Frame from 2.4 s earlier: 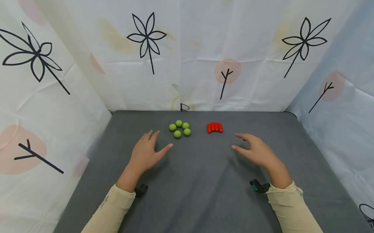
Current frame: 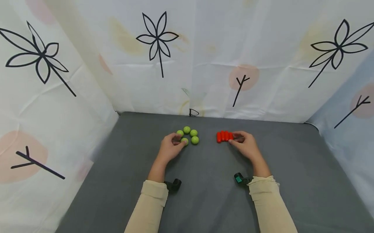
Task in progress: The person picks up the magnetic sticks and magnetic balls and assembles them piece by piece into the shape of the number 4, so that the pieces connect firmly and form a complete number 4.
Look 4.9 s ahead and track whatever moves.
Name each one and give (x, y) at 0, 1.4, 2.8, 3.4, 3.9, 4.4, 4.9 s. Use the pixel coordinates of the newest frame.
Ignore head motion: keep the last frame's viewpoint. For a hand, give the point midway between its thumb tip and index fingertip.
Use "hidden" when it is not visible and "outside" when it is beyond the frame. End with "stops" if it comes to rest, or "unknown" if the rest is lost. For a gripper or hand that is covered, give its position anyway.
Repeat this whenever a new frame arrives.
green magnetic ball: (185, 141) (185, 141) (192, 138) (193, 139) stops
red magnetic stick: (231, 137) (232, 137) (213, 138) (207, 141) (206, 142) (204, 144) (203, 145)
left hand: (184, 139) (185, 140) (190, 138) (192, 139) stops
right hand: (231, 138) (233, 138) (215, 139) (209, 143) (208, 144) stops

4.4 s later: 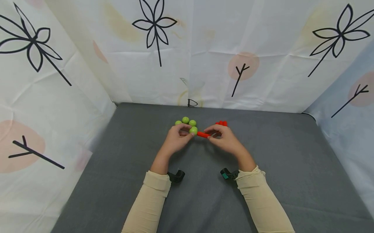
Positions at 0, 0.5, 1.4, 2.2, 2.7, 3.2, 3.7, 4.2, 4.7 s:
green magnetic ball: (193, 131) (192, 132) (188, 135) (182, 138) stops
green magnetic ball: (194, 130) (194, 130) (194, 130) (194, 130) (194, 130) (193, 130) (194, 130) (197, 131) (200, 135)
red magnetic stick: (203, 135) (202, 136) (198, 139) (192, 143) (191, 145) (190, 145) stops
left hand: (192, 132) (192, 133) (188, 135) (182, 138) stops
right hand: (206, 135) (204, 136) (200, 139) (200, 134) (196, 130) (193, 130) (193, 130) (196, 131) (199, 135)

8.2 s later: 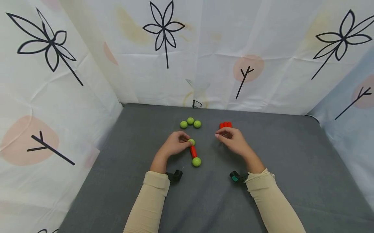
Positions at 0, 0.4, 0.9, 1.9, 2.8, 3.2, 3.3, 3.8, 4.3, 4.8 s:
red magnetic stick: (230, 125) (230, 125) (229, 127) (230, 126) (227, 124) (220, 133) (219, 136) (214, 149) (211, 154) (208, 157)
right hand: (215, 136) (229, 125) (231, 127) (231, 129) (230, 126) (223, 135) (222, 138) (217, 151) (214, 155) (210, 159)

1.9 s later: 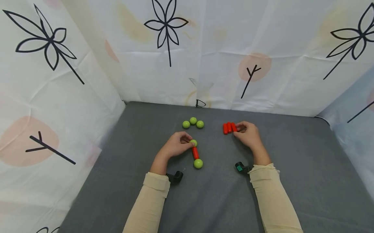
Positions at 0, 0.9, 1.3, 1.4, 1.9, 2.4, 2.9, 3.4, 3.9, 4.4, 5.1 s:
red magnetic stick: (234, 127) (231, 125) (223, 135) (222, 138) (217, 152) (213, 157) (210, 161) (208, 162) (207, 163) (206, 163) (202, 162)
right hand: (235, 130) (234, 127) (227, 136) (226, 140) (220, 153) (216, 158) (213, 161) (211, 163) (210, 162) (208, 162) (203, 162)

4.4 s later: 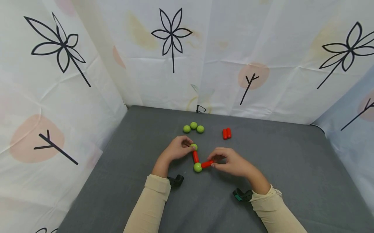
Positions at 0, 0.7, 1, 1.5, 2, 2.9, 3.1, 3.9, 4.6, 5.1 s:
right hand: (209, 164) (204, 164) (203, 164) (205, 163) (211, 152) (205, 132) (203, 130) (198, 128) (199, 129) (205, 133)

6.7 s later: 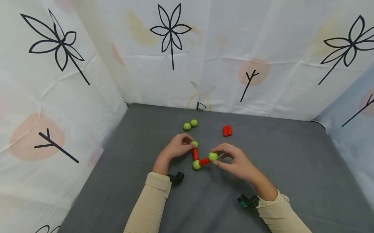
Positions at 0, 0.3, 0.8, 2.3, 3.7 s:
green magnetic ball: (195, 144) (194, 145) (194, 144) (197, 145) (203, 146)
green magnetic ball: (213, 157) (213, 156) (213, 159) (221, 168) (220, 167)
left hand: (194, 144) (194, 144) (194, 144) (198, 145) (202, 146)
right hand: (211, 158) (212, 158) (211, 159) (216, 163) (217, 168)

